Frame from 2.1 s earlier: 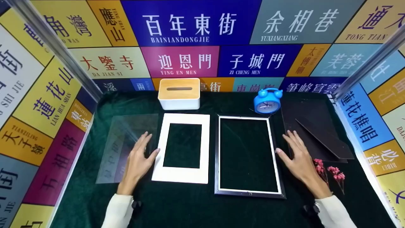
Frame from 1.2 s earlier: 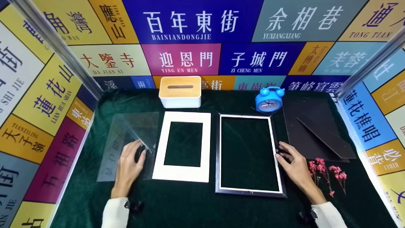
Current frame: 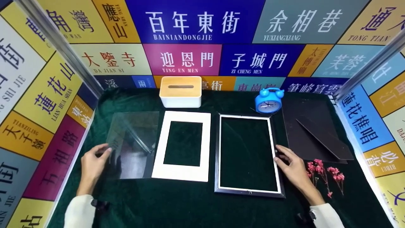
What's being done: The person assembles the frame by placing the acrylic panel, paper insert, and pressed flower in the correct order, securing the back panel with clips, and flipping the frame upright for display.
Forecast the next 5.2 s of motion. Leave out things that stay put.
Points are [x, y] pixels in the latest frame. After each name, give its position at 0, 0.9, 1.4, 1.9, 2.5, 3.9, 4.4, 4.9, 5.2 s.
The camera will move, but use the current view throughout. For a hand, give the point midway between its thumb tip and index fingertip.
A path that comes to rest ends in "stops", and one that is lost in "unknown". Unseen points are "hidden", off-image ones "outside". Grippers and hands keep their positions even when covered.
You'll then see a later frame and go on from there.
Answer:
clear acrylic panel: [130, 144] [129, 145] [130, 145] [129, 145] [128, 144] [124, 141] [120, 134] [122, 129] [130, 130]
left hand: [114, 143] [110, 148] [111, 149] [109, 149] [106, 145] [101, 140] [96, 137] [101, 137] [110, 138]

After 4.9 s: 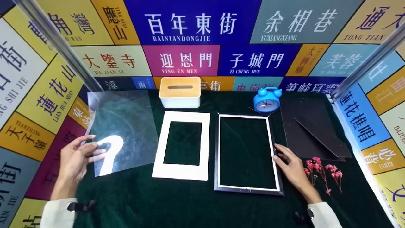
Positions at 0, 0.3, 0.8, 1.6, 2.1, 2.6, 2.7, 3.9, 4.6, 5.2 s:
clear acrylic panel: [122, 129] [131, 129] [148, 129] [174, 134] [187, 139] [200, 142] [203, 143] [237, 152] [251, 152] [255, 151]
left hand: [102, 137] [111, 138] [126, 137] [153, 139] [166, 143] [178, 146] [182, 147] [212, 153] [224, 151] [230, 151]

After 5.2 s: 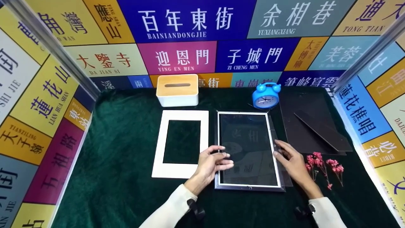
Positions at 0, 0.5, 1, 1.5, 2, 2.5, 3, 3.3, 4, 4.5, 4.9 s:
clear acrylic panel: [255, 148] [252, 145] [250, 146] [250, 147] [248, 147] stops
left hand: [230, 149] [227, 146] [227, 145] [227, 145] [225, 143] [223, 144] [223, 144] [223, 143] [203, 141] [182, 137] [172, 136]
right hand: [278, 143] [277, 144] [278, 144] [279, 148] [278, 150] [277, 151] [278, 152] [278, 150] [279, 146] stops

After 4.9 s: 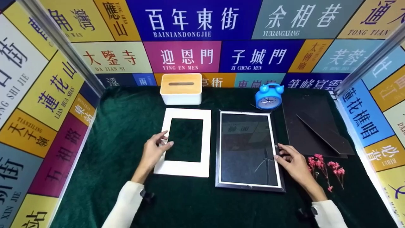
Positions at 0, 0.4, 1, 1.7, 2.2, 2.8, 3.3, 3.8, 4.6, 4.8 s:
white paper mat insert: [184, 140] [184, 140] [184, 140] [184, 140] [184, 140] [184, 140] [186, 141] [187, 142] [185, 133] [188, 132]
left hand: [174, 134] [170, 135] [168, 136] [167, 135] [168, 135] [167, 135] [167, 132] [167, 132] [163, 125] [166, 125]

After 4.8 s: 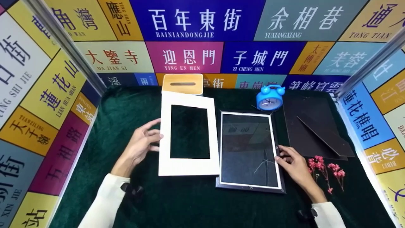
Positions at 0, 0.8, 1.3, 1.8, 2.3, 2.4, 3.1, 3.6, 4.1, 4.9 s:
white paper mat insert: [189, 132] [216, 144] [233, 146] [247, 147] [252, 149] [252, 149] [251, 150] [249, 149] stops
left hand: [167, 124] [194, 135] [210, 137] [224, 138] [228, 140] [228, 141] [228, 140] [227, 139] stops
right hand: [280, 149] [280, 149] [281, 147] [282, 149] [287, 146] [289, 145] [283, 148] [281, 147] [280, 143] [279, 142]

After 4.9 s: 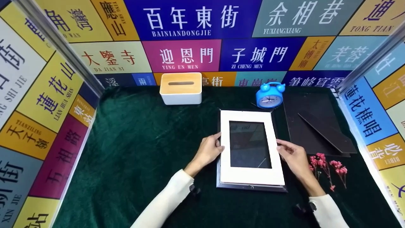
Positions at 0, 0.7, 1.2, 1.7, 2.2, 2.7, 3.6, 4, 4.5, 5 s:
right hand: [280, 140] [280, 142] [281, 143] [282, 145] [304, 153] [325, 163] [319, 175] [319, 177] [319, 177] [323, 175]

